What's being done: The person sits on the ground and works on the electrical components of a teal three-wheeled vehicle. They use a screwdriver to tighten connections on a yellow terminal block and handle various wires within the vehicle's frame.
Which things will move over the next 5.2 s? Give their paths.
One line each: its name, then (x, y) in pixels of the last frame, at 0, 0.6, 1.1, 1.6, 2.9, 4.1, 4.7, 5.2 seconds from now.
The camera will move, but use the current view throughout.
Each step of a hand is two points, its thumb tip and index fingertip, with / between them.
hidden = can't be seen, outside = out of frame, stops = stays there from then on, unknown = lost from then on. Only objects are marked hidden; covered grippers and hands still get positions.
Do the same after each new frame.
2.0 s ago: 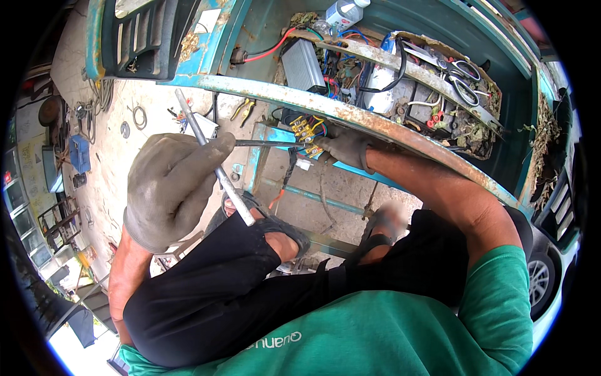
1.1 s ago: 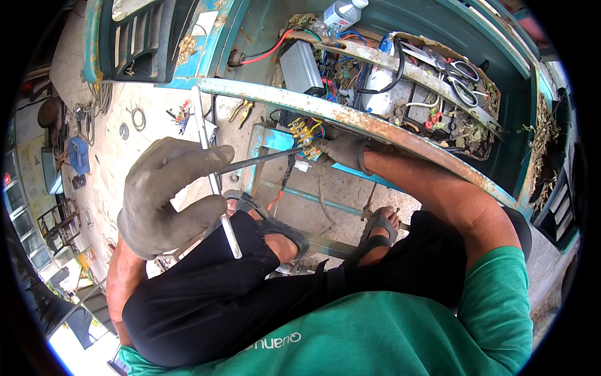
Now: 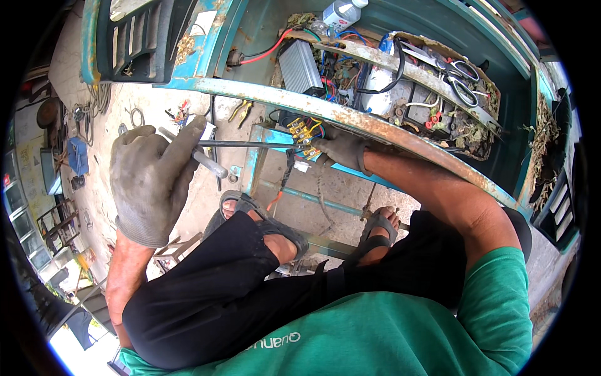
T-handle socket wrench: (207, 144) (216, 155) (217, 158) (219, 168) (232, 175) (230, 187) (242, 185) (230, 165)
left hand: (188, 157)/(201, 123) (192, 176)/(208, 139) (192, 171)/(213, 150) (199, 181)/(219, 157) (207, 195)/(227, 169) (227, 223)/(242, 197) (226, 210)/(255, 193) (231, 205)/(248, 146)
right hand: (313, 140)/(312, 137) (313, 140)/(313, 134) (313, 141)/(312, 133) (314, 140)/(313, 133) (310, 141)/(310, 137) (311, 135)/(303, 149) stops

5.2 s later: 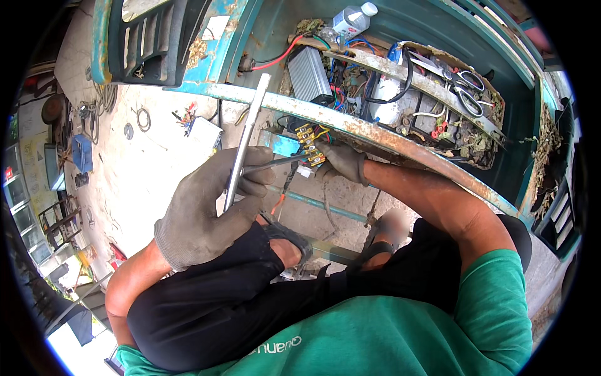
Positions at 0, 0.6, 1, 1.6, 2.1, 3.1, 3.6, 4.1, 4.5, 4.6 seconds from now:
T-handle socket wrench: (242, 170) (249, 194) (247, 189) (216, 171) (211, 168) (218, 162) (227, 187) (234, 188) (266, 195) (274, 197)
left hand: (241, 209)/(260, 153) (245, 217)/(265, 186) (247, 207)/(262, 183) (215, 176)/(232, 166) (210, 169)/(224, 160) (217, 170)/(234, 138) (251, 177)/(253, 144) (264, 190)/(263, 145) (292, 216)/(287, 198) (298, 221)/(290, 204)

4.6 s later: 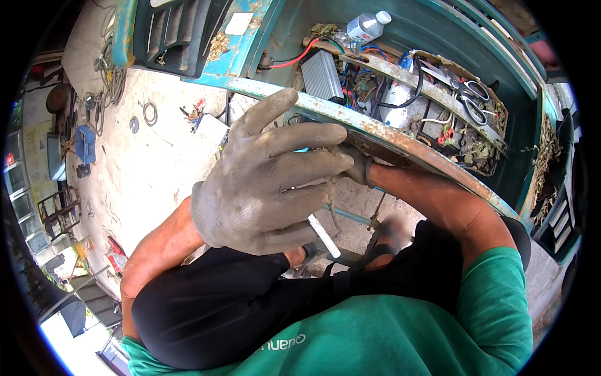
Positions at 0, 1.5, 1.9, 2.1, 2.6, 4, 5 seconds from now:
T-handle socket wrench: (291, 191) (273, 182) (245, 143) (257, 139) (275, 179) (272, 180) (265, 138)
left hand: (313, 216)/(308, 198) (281, 191)/(306, 184) (261, 198)/(278, 181) (266, 222)/(277, 189) (221, 205)/(269, 168) (256, 192)/(291, 174) (247, 194)/(256, 106)

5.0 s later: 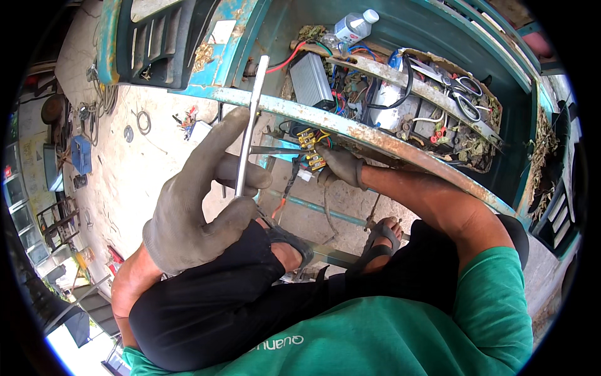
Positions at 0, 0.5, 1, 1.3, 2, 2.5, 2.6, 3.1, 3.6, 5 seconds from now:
T-handle socket wrench: (249, 150) (272, 191) (271, 186) (263, 186) (275, 179) (257, 187) (256, 199) (230, 160) (240, 172) (267, 196)
left hand: (235, 208)/(238, 118) (220, 199)/(259, 182) (248, 196)/(267, 178) (247, 183)/(266, 175) (260, 209)/(283, 183) (254, 217)/(285, 187) (254, 213)/(286, 195) (215, 186)/(242, 148) (256, 241)/(270, 204) (255, 207)/(278, 182)

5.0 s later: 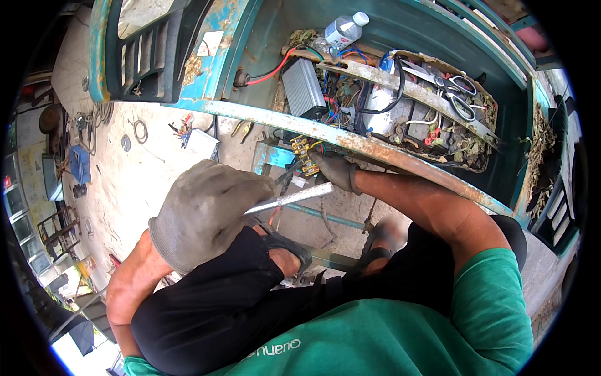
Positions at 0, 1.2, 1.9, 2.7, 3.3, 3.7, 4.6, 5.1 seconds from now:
T-handle socket wrench: (260, 207) (288, 211) (293, 210) (297, 218) (292, 216) (274, 209) (242, 196) (220, 186)
left hand: (249, 217)/(270, 193) (270, 216)/(287, 184) (279, 210)/(301, 177) (291, 234)/(297, 204) (297, 247)/(311, 218) (297, 236)/(290, 216) (260, 256)/(250, 207) (240, 206)/(223, 174)

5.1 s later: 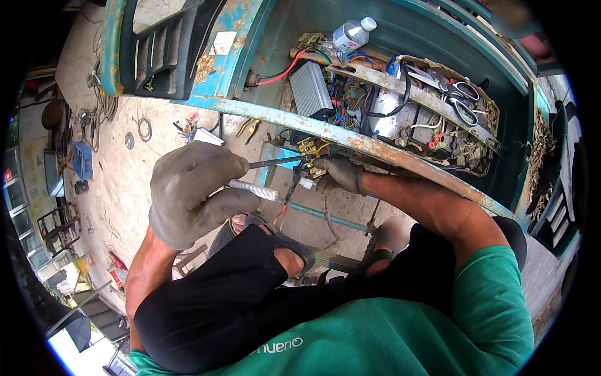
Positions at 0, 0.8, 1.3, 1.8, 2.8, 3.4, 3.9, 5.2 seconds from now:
T-handle socket wrench: (233, 181) (235, 173) (251, 198) (247, 154) (244, 169) (235, 168) (226, 155) (240, 165)
left hand: (253, 202)/(237, 171) (252, 188)/(242, 162) (252, 206)/(275, 192) (244, 205)/(266, 185) (221, 171)/(248, 157) (221, 179)/(239, 151) (199, 168)/(223, 147) (215, 180)/(238, 148)

